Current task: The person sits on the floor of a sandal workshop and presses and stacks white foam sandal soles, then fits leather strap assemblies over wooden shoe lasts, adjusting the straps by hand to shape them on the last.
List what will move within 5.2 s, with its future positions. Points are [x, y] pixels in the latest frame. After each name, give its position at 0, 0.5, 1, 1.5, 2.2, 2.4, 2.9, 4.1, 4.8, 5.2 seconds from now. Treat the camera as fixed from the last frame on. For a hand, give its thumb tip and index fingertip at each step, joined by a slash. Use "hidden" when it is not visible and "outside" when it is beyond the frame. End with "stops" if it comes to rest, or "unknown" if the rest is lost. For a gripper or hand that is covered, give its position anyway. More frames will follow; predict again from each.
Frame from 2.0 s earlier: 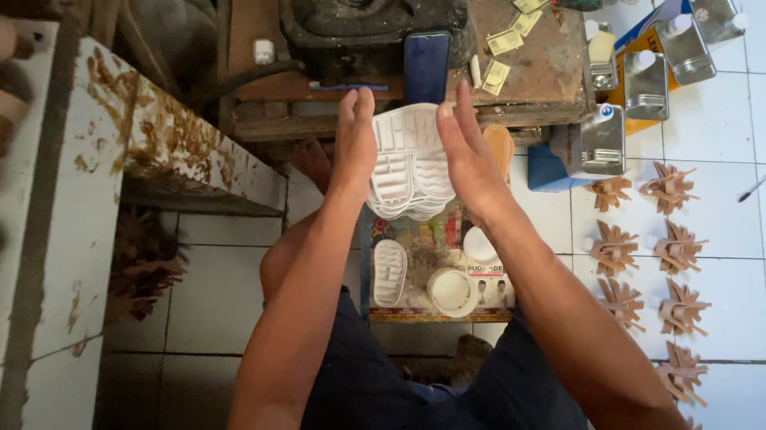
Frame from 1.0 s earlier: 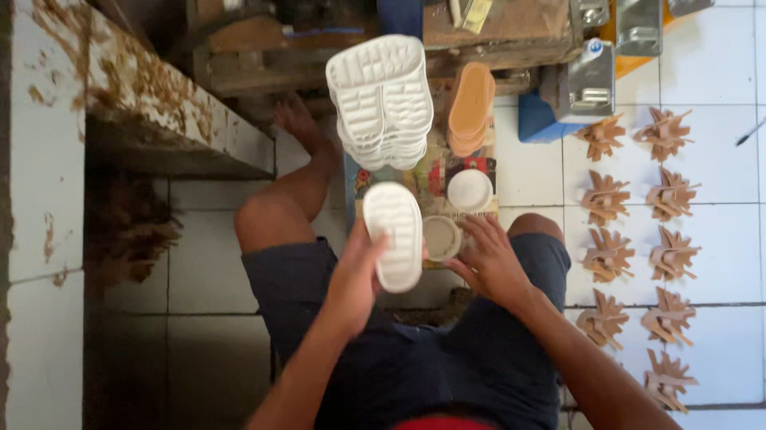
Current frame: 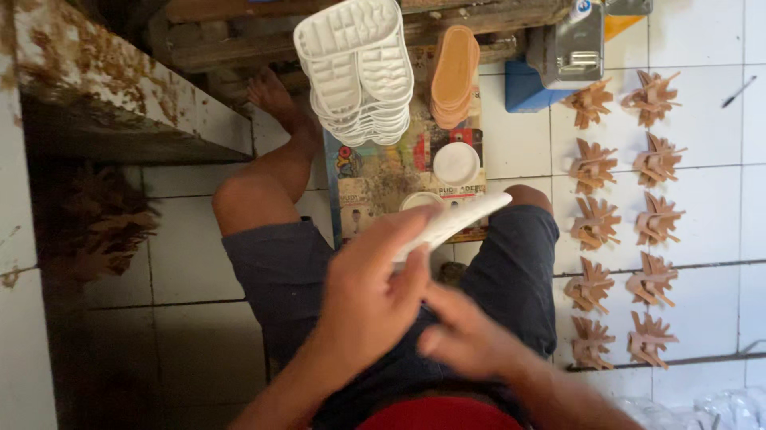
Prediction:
white foam sole: [452, 223] [349, 235] [424, 277] [454, 236] [385, 225] [421, 250] [408, 234] [389, 207] [361, 84] [361, 84]
left hand: [418, 249]/[416, 208] [350, 240]/[351, 207] [426, 290]/[426, 238] [427, 263]/[417, 204] [403, 257]/[385, 196] [367, 227]/[424, 196] [379, 214]/[410, 169] [327, 191]/[353, 170] [294, 137]/[290, 127] [310, 148]/[319, 179]
right hand: [420, 340]/[398, 281] [433, 245]/[431, 219] [473, 379]/[441, 271] [454, 323]/[456, 243] [445, 345]/[428, 267] [400, 350]/[404, 259] [402, 325]/[408, 234] [477, 209]/[468, 166] [457, 148]/[498, 104] [440, 193]/[481, 127]

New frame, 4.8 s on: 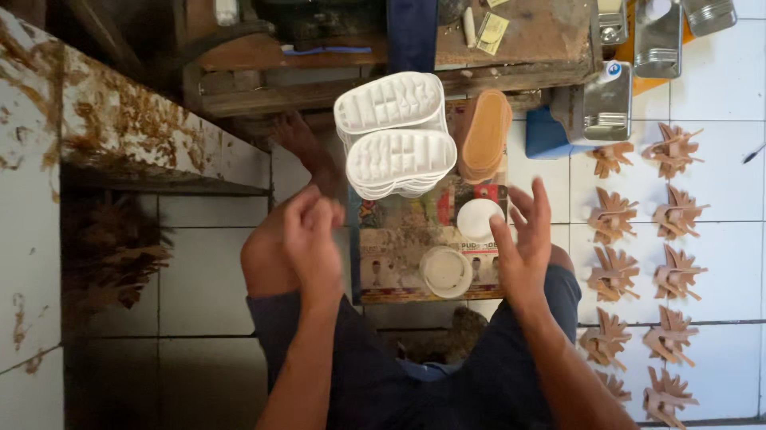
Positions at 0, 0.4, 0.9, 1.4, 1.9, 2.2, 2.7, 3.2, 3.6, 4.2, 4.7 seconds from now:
small white glue tub: [445, 271] [445, 271] [445, 271] [448, 271] [450, 259] [447, 259] [448, 262] [451, 265] [468, 260] [493, 252] [515, 245]
round white and red tub lid: [479, 220] [479, 220] [492, 241] [474, 277] [469, 269] [457, 259] [457, 262] [459, 268] [477, 261] [505, 250] [528, 242]
left hand: [325, 201]/[320, 187] [339, 210]/[346, 242] [439, 264]/[422, 240] [461, 272]/[445, 248] [462, 260]/[457, 241] [465, 258]/[454, 241] [453, 253]/[452, 237] [461, 257]/[458, 224] [454, 246]/[448, 238] [449, 248]/[441, 231] [283, 244]/[291, 257]
right hand: [491, 220]/[535, 179] [466, 255]/[514, 196] [478, 267]/[522, 209] [462, 305]/[491, 232] [455, 290]/[470, 228] [447, 285]/[457, 229] [442, 283]/[440, 222] [446, 283]/[441, 222] [439, 274]/[434, 224] [440, 282]/[437, 228] [514, 268]/[540, 203]

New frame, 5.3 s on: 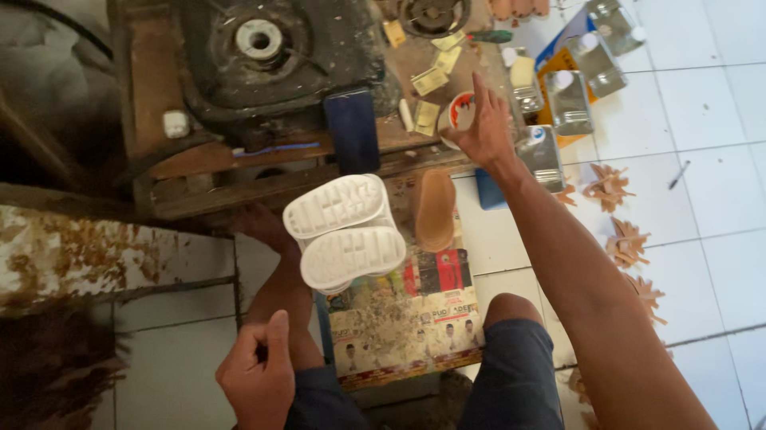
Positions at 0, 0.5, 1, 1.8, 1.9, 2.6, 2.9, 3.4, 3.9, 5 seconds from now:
small white glue tub: [455, 123] [439, 110] stops
round white and red tub lid: [466, 111] [447, 104] stops
left hand: [278, 313]/[277, 345] [278, 314]/[280, 345] [250, 337]/[259, 356] unknown
right hand: [437, 130]/[476, 56] [438, 119]/[488, 68] outside/[463, 337] outside/[289, 402] outside/[300, 395] outside/[379, 410] outside outside outside outside

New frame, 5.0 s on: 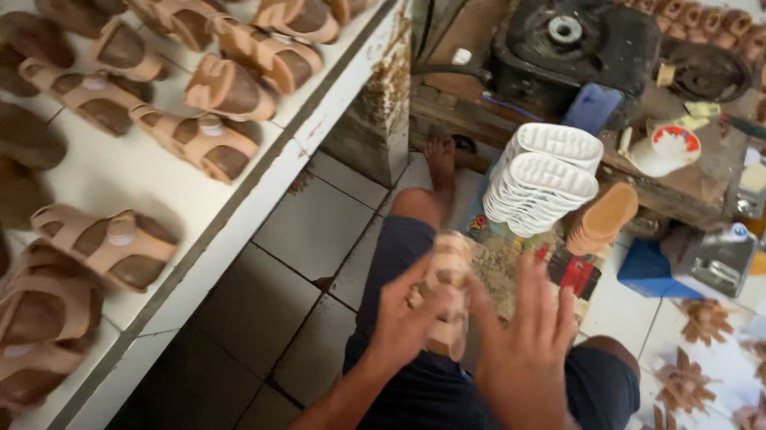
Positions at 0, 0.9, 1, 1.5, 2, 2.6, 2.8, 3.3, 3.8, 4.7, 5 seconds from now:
tan strapped sandal on a last: [445, 295] [171, 168] [152, 174] [163, 178] stops
left hand: [445, 289]/[450, 253] [266, 280]/[298, 261] [288, 281]/[315, 269] [269, 258]/[291, 230] [533, 259]/[519, 215] [566, 310]/[557, 247] [563, 304]/[539, 237] [571, 338]/[534, 245] [637, 391]/[582, 286] [554, 379]/[543, 325] [627, 356]/[591, 265]
right hand: [491, 320]/[478, 280] [162, 222]/[166, 101] [138, 221]/[108, 99] [298, 242]/[299, 213] [466, 357]/[472, 342] [452, 358]/[466, 347] [453, 365]/[464, 336] [470, 367]/[477, 316] [563, 405]/[545, 321] [552, 389]/[553, 318] [543, 389]/[543, 328]

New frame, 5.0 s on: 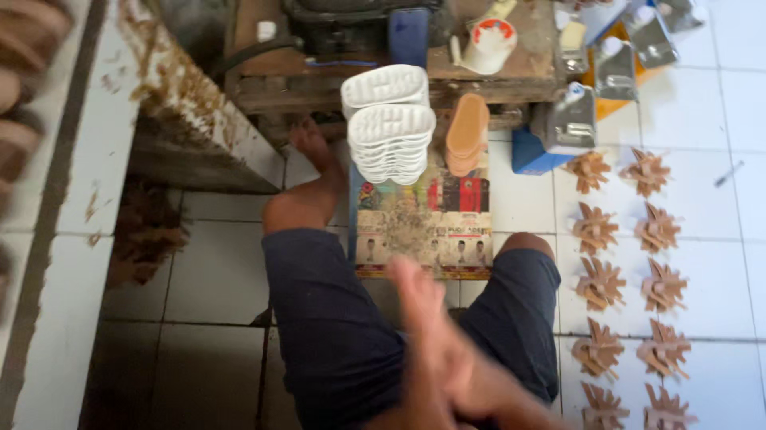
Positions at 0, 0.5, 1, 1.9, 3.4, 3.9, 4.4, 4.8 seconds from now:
wooden shoe last: outside outside outside outside outside outside [106, 387] [384, 227]
wooden shoe last: outside outside outside outside outside outside [126, 373] [407, 231]
left hand: [471, 322]/[422, 225] [431, 349]/[376, 242] [371, 304]/[321, 223] outside outside outside unknown
right hand: [457, 345]/[439, 282] [417, 357]/[402, 310] [385, 294]/[374, 246] [302, 298]/[294, 274] unknown

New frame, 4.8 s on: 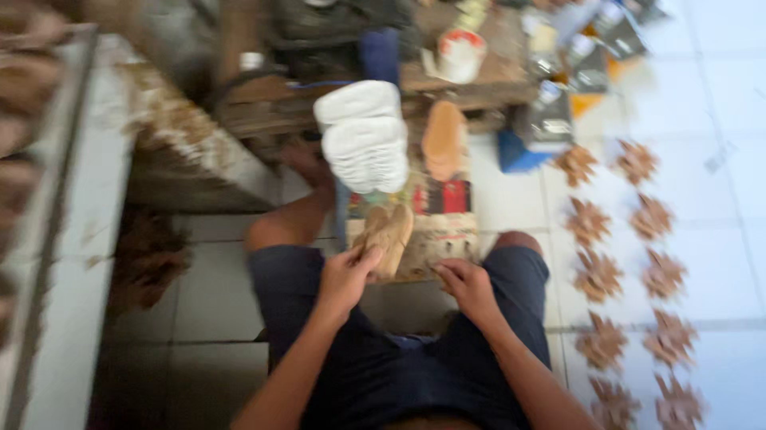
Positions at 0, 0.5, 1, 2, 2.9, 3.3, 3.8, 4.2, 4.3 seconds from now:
wooden shoe last: [372, 236] [378, 229] [384, 223] stops
wooden shoe last: [394, 239] [408, 244] [415, 244] [415, 244] [425, 229] [423, 231] hidden hidden hidden
tan insole: [444, 135] [444, 135] [444, 135] [444, 135] [441, 141] [453, 136] [480, 210] [461, 232] [436, 221]
left hand: [377, 248]/[376, 246] [407, 246]/[389, 228] [391, 319]/[359, 243] [591, 341]/[563, 236] [449, 123]/[445, 105] [470, 123]/[462, 121] [477, 207]/[481, 194] [444, 243]/[464, 216] [431, 233]/[429, 204]
right hand: [432, 263]/[432, 262] [426, 265]/[418, 268] [387, 329]/[407, 249] [557, 315]/[533, 247] [406, 254]/[410, 251] [411, 256]/[413, 232] [402, 255]/[401, 245] [405, 262]/[404, 246] [392, 262]/[390, 245]

